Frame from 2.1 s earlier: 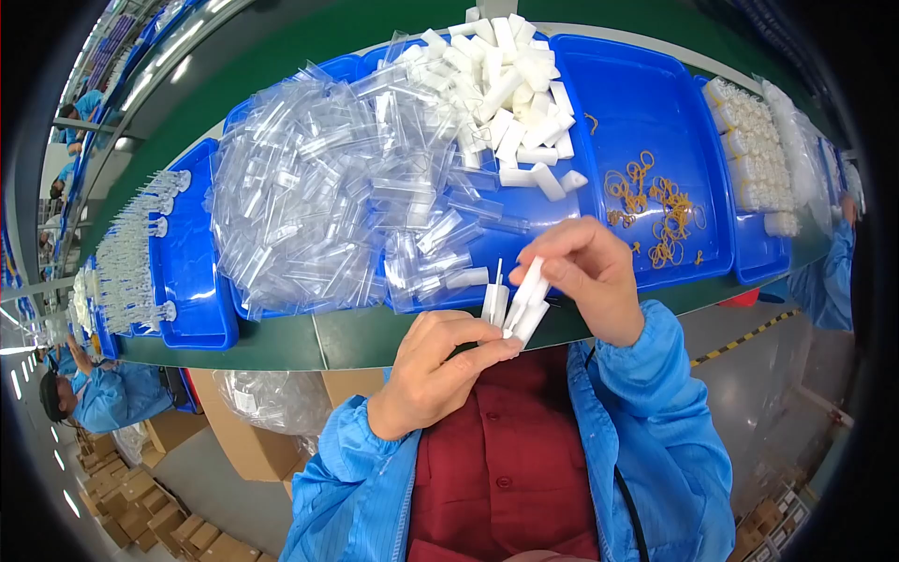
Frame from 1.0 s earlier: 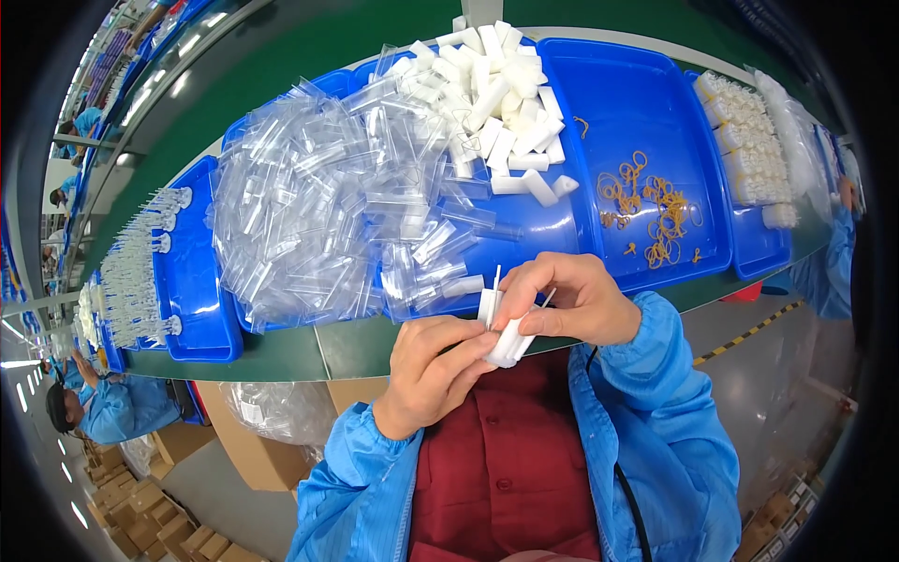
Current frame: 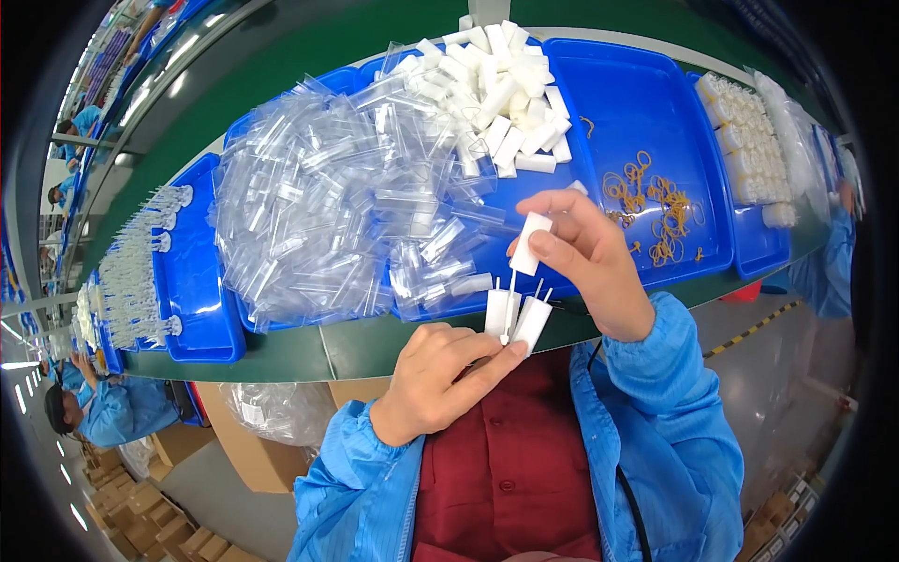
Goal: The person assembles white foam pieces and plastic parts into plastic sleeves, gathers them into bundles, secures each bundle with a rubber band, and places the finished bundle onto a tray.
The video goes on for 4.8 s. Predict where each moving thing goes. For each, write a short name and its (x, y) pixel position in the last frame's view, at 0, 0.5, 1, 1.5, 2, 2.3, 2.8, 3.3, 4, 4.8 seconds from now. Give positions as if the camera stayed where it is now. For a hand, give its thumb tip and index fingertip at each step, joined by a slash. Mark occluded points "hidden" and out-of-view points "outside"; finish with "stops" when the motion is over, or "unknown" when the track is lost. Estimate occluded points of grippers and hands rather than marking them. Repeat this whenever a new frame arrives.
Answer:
pronged plastic holder with white foam pieces: (514, 320) (517, 325) (511, 315) (509, 308) (507, 309) (512, 299) (515, 313) (518, 316) (493, 321) (491, 290)
white foam piece: (530, 243) (526, 277) (513, 311) hidden hidden hidden hidden hidden hidden hidden
clear plastic sleeve: hidden hidden hidden hidden hidden hidden hidden hidden (538, 234) (545, 279)
left hand: (493, 370)/(519, 345) (495, 371)/(526, 350) (494, 356)/(519, 342) (503, 349)/(489, 322) (501, 345)/(466, 285) (493, 343)/(471, 296) (504, 347)/(499, 301) (511, 342)/(506, 319) (496, 348)/(488, 318) (498, 308)/(488, 285)
right hand: (535, 236)/(522, 209) (525, 269)/(517, 252) (521, 294)/(522, 284) (519, 308)/(523, 296) (519, 346)/(525, 329) (535, 336)/(554, 304) (522, 346)/(532, 322) (619, 220)/(626, 203) (538, 251)/(534, 230) (547, 283)/(566, 253)

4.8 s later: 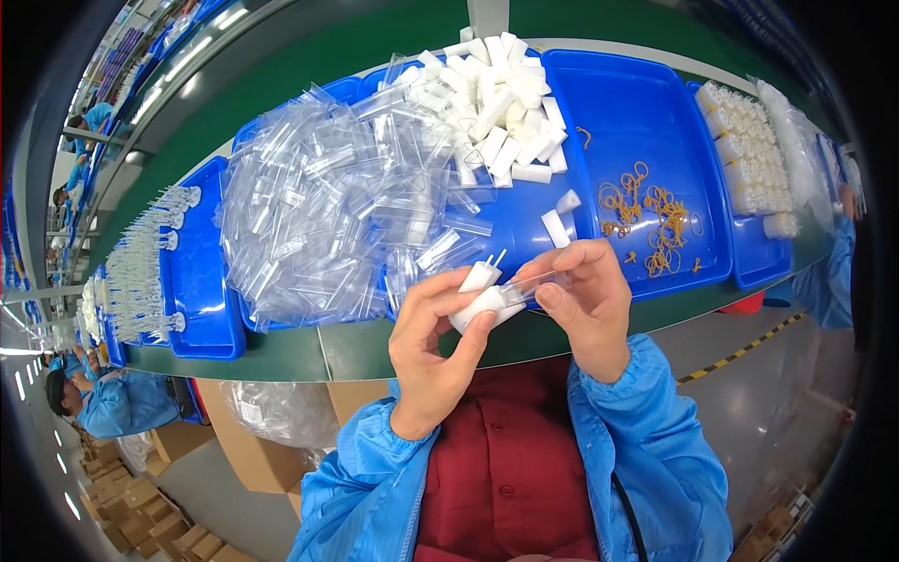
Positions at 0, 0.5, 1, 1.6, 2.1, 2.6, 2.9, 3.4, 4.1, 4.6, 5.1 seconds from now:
pronged plastic holder with white foam pieces: (483, 296) (480, 297) (493, 300) (494, 298) (499, 304) (495, 303) (497, 310) (497, 307) (493, 303) (489, 297) (498, 303)
clear plastic sleeve: (535, 287) (525, 287) (527, 291) (529, 296) (540, 289) (537, 309) (534, 315) (585, 257) (576, 250) (541, 286) (537, 293)
left hand: (490, 315)/(480, 291) (489, 306)/(478, 286) (491, 312)/(489, 288) (501, 323)/(498, 294) (498, 323)/(496, 293) (502, 329)/(496, 300) (498, 332)/(493, 306) (496, 330)/(489, 300) (499, 328)/(487, 297) (494, 319)/(485, 290) (497, 320)/(497, 297)
right hand: (537, 291)/(557, 262) (526, 296)/(548, 267) (534, 301)/(560, 271) (532, 300)/(544, 275) (549, 288)/(544, 260) (524, 331)/(543, 268) (517, 336)/(532, 297) (614, 236)/(592, 214) (579, 257)/(575, 221) (549, 289)/(543, 251) (540, 304)/(542, 271)

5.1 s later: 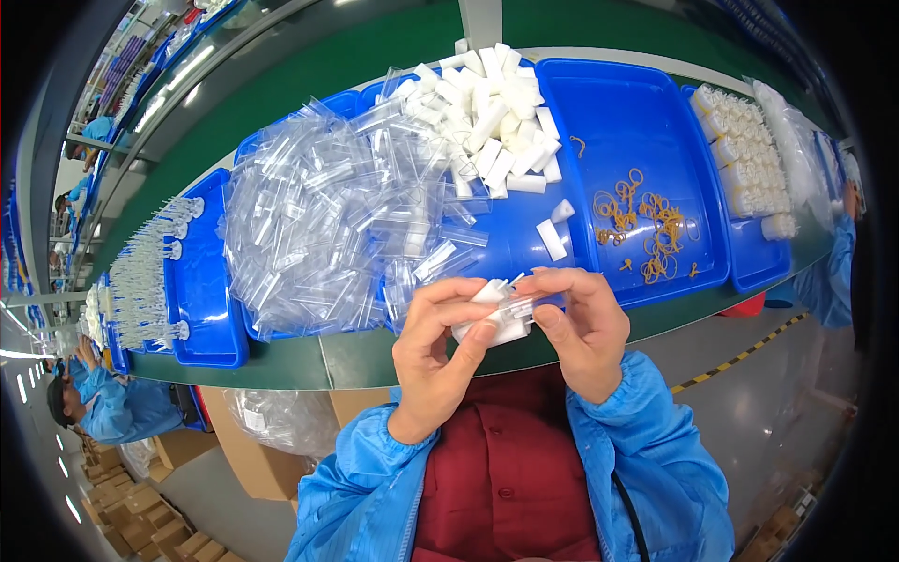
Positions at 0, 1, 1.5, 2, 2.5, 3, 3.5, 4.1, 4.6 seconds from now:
pronged plastic holder with white foam pieces: (493, 312) (502, 303) (510, 318) (502, 331) (479, 315) (490, 298) (492, 301) (491, 303) (498, 307)
clear plastic sleeve: (531, 302) (539, 286) (525, 326) (520, 347) hidden hidden hidden hidden hidden
clear plastic sleeve: hidden hidden hidden hidden (482, 256) (552, 236) (537, 286) (535, 292) (542, 306)
left hand: (492, 329)/(492, 307) (484, 329)/(497, 290) (491, 351)/(510, 318) (493, 359)/(487, 308) (479, 345)/(456, 317) (487, 325)/(482, 296) (496, 321)/(487, 292) (494, 321)/(481, 298) (501, 327)/(499, 307)
right hand: (534, 313)/(535, 281) (545, 286)/(534, 247) (531, 329)/(535, 294) (528, 362)/(526, 329) (503, 245)/(495, 233) (561, 248)/(553, 195) (536, 293)/(541, 246) (532, 298)/(556, 267) (533, 309)/(557, 272)

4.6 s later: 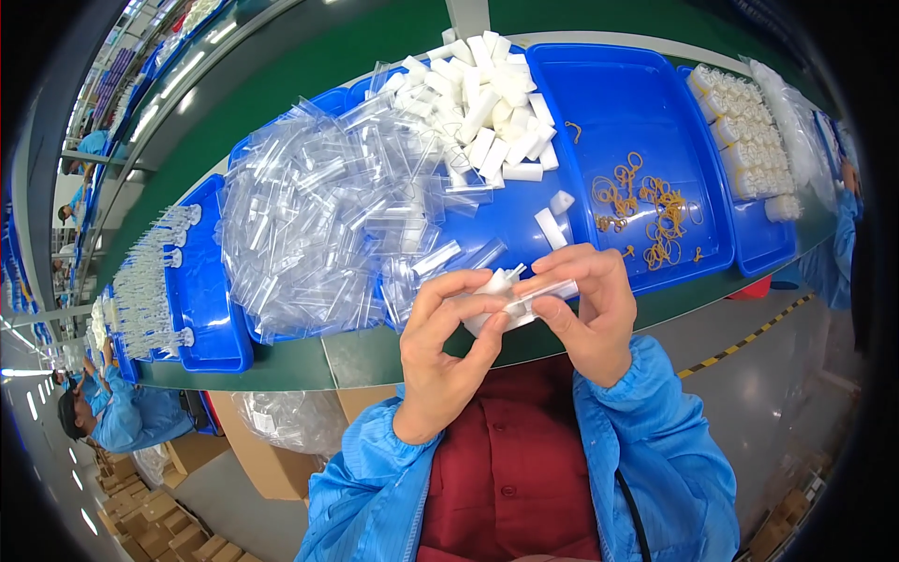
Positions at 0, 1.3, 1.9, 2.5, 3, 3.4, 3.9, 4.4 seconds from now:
pronged plastic holder with white foam pieces: (497, 301) (513, 312) (514, 326) (483, 337) (488, 306) (475, 299) (484, 302) (512, 300)
clear plastic sleeve: (542, 298) (531, 314) (527, 340) hidden hidden hidden hidden hidden
clear plastic sleeve: (486, 256) (486, 256) (486, 256) (483, 262) (527, 265) (519, 291) (534, 304) (530, 298)
left hand: (501, 320)/(498, 301) (503, 343)/(495, 309) (516, 359)/(513, 321) (490, 370)/(487, 338) (494, 335)/(490, 304) (485, 326)/(478, 297) (497, 320)/(495, 304) (506, 335)/(500, 300)
right hand: (533, 301)/(557, 263) (530, 319)/(538, 276) (531, 358)/(533, 324) (513, 270)/(484, 249) (532, 267)/(533, 222) (519, 293)/(528, 254) (530, 312)/(541, 284) (547, 295)/(556, 266)

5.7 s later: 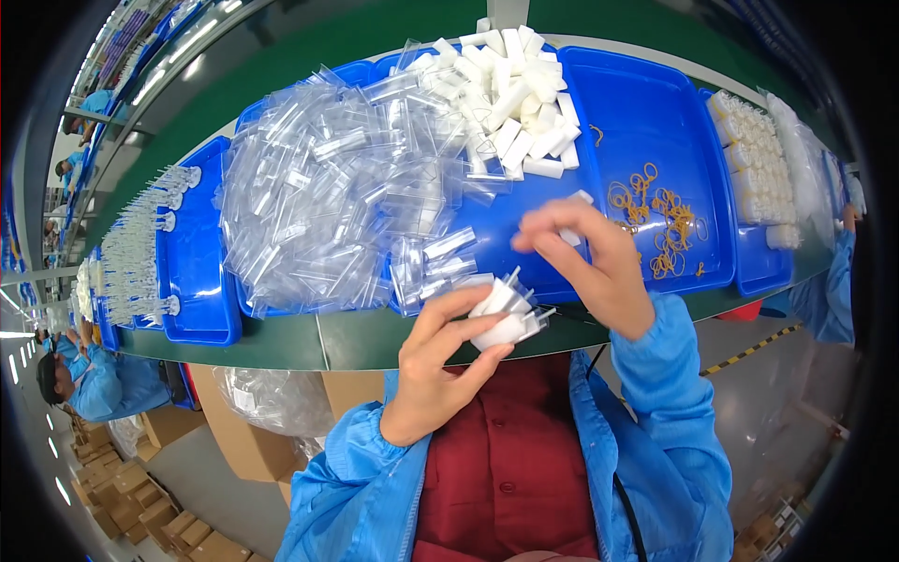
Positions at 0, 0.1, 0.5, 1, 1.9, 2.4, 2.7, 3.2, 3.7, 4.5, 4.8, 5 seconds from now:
pronged plastic holder with white foam pieces: (504, 315) (507, 327) (498, 321) (509, 292) (512, 296) (506, 293) (518, 289) (517, 303) (520, 324) (498, 297) (505, 294) (511, 298)
clear plastic sleeve: hidden hidden (495, 226) (554, 253) (541, 280) (549, 296) (546, 273) (535, 308) hidden hidden hidden hidden
clear plastic sleeve: hidden hidden hidden hidden hidden hidden hidden hidden hidden (553, 237) (575, 231) (587, 239)
left hand: (502, 343)/(494, 316) (505, 359)/(505, 326) (498, 352)/(499, 320) (507, 314)/(504, 288) (509, 315)/(509, 289) (502, 309)/(508, 293) (505, 313)/(516, 284) (498, 338)/(501, 295) (510, 357)/(515, 314) (497, 329)/(491, 294) (502, 321)/(500, 290) (509, 325)/(506, 294)
right hand: (538, 240)/(533, 229) (505, 222)/(500, 201) (522, 238)/(511, 213) (564, 249)/(555, 224) (548, 275)/(567, 246) (542, 300)/(556, 275) (555, 273)/(563, 249) (531, 313)/(538, 281) (532, 348)/(544, 323) (547, 245)/(543, 201) (565, 246)/(574, 181) (559, 249)/(565, 218)

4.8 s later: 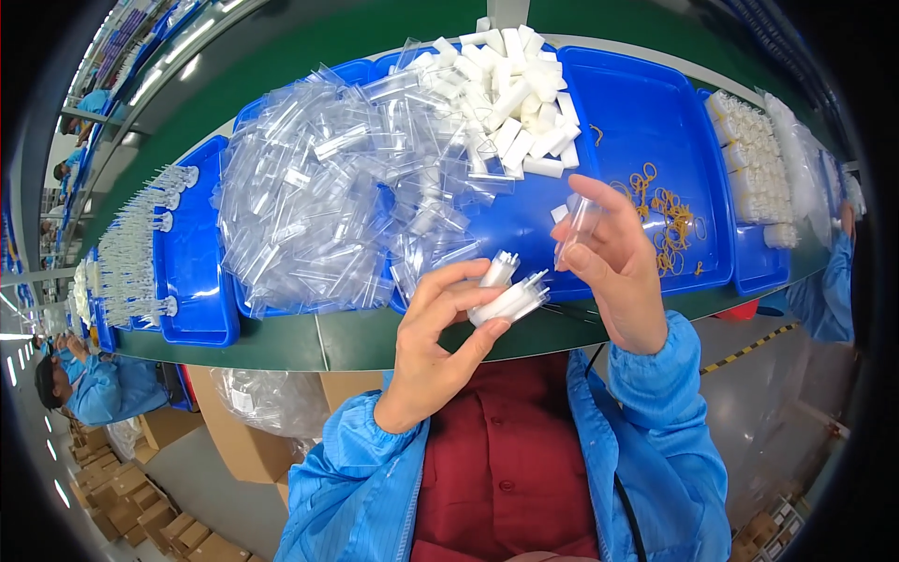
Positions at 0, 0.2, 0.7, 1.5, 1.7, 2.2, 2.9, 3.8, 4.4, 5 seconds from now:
pronged plastic holder with white foam pieces: (506, 294) (512, 297) (513, 293) (524, 301) (516, 300) (516, 282) (516, 313) (484, 323) (476, 350) (470, 357)
clear plastic sleeve: (576, 230) (588, 239) (556, 277) (565, 291) (557, 294) (546, 280) hidden hidden hidden hidden
yellow rubber band: hidden hidden hidden hidden hidden hidden hidden hidden (691, 189) (653, 192)
left hand: (503, 321)/(500, 290) (509, 325)/(507, 293) (507, 319)/(506, 290) (523, 322)/(528, 301) (514, 317)/(517, 291) (510, 310)/(513, 276) (519, 356)/(501, 255) (530, 342)/(510, 324) (519, 358)/(505, 349) (515, 364)/(503, 359)
right hand: (566, 246)/(574, 181) (560, 248)/(565, 218) (536, 271)/(548, 263) (527, 291)/(552, 279) (529, 290)/(548, 279) (545, 270)/(551, 252) (522, 328)/(521, 291) (701, 241)/(705, 235) (690, 196)/(697, 202) (653, 206)/(659, 205)

